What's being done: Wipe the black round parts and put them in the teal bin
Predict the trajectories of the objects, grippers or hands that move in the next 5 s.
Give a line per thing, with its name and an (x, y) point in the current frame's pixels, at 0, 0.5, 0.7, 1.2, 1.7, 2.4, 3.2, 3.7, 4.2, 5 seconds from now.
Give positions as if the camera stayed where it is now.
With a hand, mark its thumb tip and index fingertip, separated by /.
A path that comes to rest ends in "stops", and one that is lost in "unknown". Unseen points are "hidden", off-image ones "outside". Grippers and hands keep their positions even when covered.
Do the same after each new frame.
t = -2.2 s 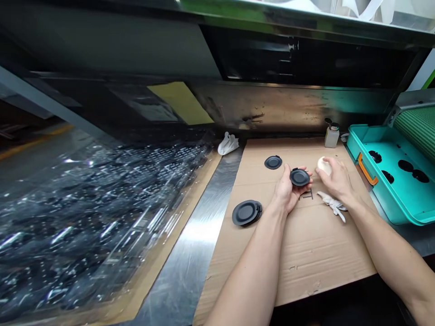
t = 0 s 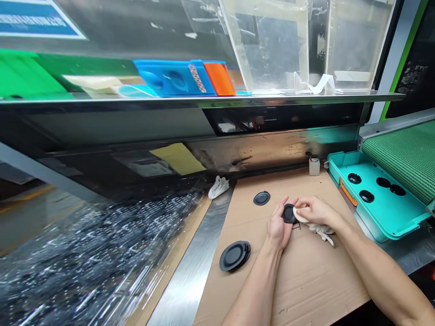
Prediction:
black round part: (290, 214) (284, 213) (286, 211) (292, 206) (290, 214) hidden hidden hidden hidden (232, 256)
black round part: hidden hidden hidden hidden hidden hidden outside outside (418, 137) (291, 205)
cream half-round sponge: (299, 215) (309, 198) hidden hidden hidden hidden hidden hidden hidden (303, 197)
left hand: (283, 202)/(288, 197) (277, 205)/(281, 200) (289, 202)/(279, 195) (304, 212)/(279, 194) (297, 209)/(290, 196) unknown
right hand: (295, 213)/(291, 212) (310, 198)/(310, 196) (309, 199)/(309, 198) (309, 199)/(310, 197) (309, 199)/(310, 197) (309, 199)/(309, 198) (305, 201)/(307, 199) unknown

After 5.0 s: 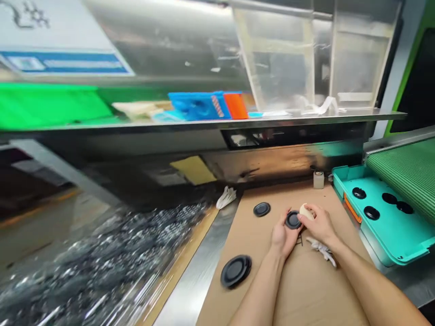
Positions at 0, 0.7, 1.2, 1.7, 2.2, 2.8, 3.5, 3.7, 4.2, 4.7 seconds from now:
black round part: (294, 220) (292, 219) (296, 221) (286, 219) (291, 220) (296, 222) (286, 221) (288, 221) (283, 220) (299, 232)
cream half-round sponge: (307, 212) (298, 208) (310, 204) (316, 210) (315, 210) (315, 210) (309, 209) (312, 213) (304, 215) (304, 215)
left hand: (288, 212)/(291, 209) (290, 214)/(298, 205) (288, 215)/(296, 207) (279, 212)/(288, 206) (283, 212)/(293, 205) (288, 214)/(298, 208) (277, 214)/(289, 209) (281, 215)/(291, 208) (273, 213)/(288, 211) (292, 211)/(305, 225)
right hand: (301, 216)/(304, 207) (291, 223)/(291, 214) (306, 212)/(306, 209) (312, 217)/(317, 211) (299, 219)/(297, 220) (299, 222)/(297, 226) (308, 213)/(312, 217) (315, 214)/(319, 208) (305, 239)/(311, 242) (302, 221)/(302, 225)

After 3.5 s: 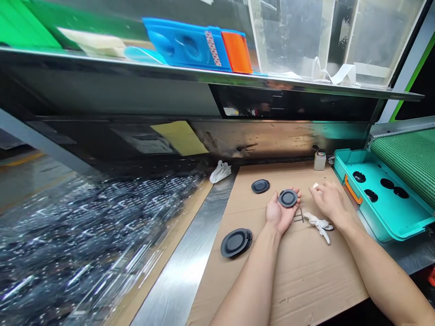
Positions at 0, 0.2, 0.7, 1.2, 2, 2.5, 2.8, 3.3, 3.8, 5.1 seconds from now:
black round part: (287, 198) (290, 199) (285, 197) (302, 209) (305, 210) (300, 206) (303, 209) (305, 214) (307, 211) (294, 200)
cream half-round sponge: (316, 187) (317, 191) (317, 189) (317, 189) (317, 189) (317, 189) (317, 189) (317, 189) (317, 189) (300, 190)
small twisted white cloth: (319, 225) (319, 225) (330, 230) hidden hidden hidden hidden (324, 224) (323, 219) hidden
left hand: (278, 192)/(291, 187) (282, 192)/(293, 187) (274, 190)/(290, 189) (295, 188)/(307, 203) (302, 189)/(310, 210) (292, 190)/(308, 202) (296, 190)/(309, 203) (303, 191)/(311, 211) (304, 192)/(312, 211) (286, 191)/(294, 184)
right hand: (311, 192)/(314, 197) (316, 194)/(319, 189) (307, 217)/(312, 219) (305, 199)/(304, 204) (308, 202)/(311, 209) (310, 195)/(311, 204) (306, 200)/(308, 206) (308, 202)/(310, 209) (308, 202)/(310, 209) (294, 202)/(292, 194)

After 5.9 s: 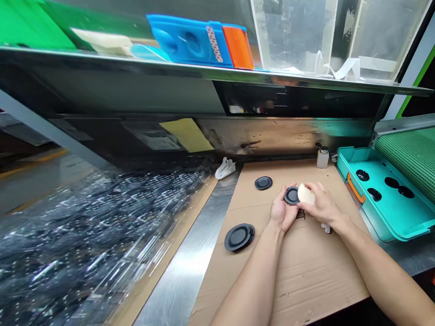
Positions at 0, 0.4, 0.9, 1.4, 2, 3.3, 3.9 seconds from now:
black round part: (293, 196) (295, 197) (293, 200) (295, 198) (297, 199) (310, 199) (300, 208)
cream half-round sponge: (306, 194) (304, 205) (296, 197) (322, 186) (309, 202) (322, 189) (322, 188)
left hand: (286, 186)/(296, 181) (290, 186)/(302, 185) (291, 189)/(302, 184) (288, 189)/(299, 184) (292, 189)/(303, 186) (322, 203)/(301, 177) (302, 200)/(301, 194)
right hand: (301, 203)/(304, 184) (300, 214)/(296, 205) (300, 198)/(299, 186) (322, 186)/(322, 181) (309, 200)/(305, 199) (323, 185)/(323, 183) (323, 185)/(324, 183)

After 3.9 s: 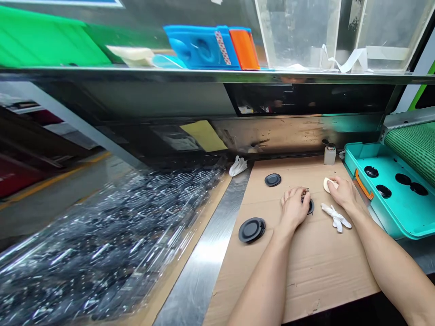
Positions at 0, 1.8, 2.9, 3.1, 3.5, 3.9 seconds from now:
stack of black round parts: (253, 231) outside hidden hidden hidden hidden
left hand: (310, 196)/(308, 191) outside outside/(338, 313) outside/(341, 315) (322, 308)/(330, 313) (327, 324)/(329, 318)
right hand: (331, 182)/(331, 180) outside outside outside outside outside

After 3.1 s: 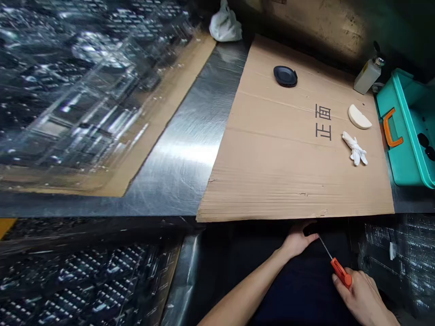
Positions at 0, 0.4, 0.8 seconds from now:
orange-handled screwdriver: (339, 270) (335, 274) (327, 277)
left hand: (319, 234)/(318, 222) (303, 216)/(306, 219) (304, 224)/(305, 222)
right hand: (335, 274)/(344, 290) (333, 279)/(340, 294) (330, 284)/(334, 294)

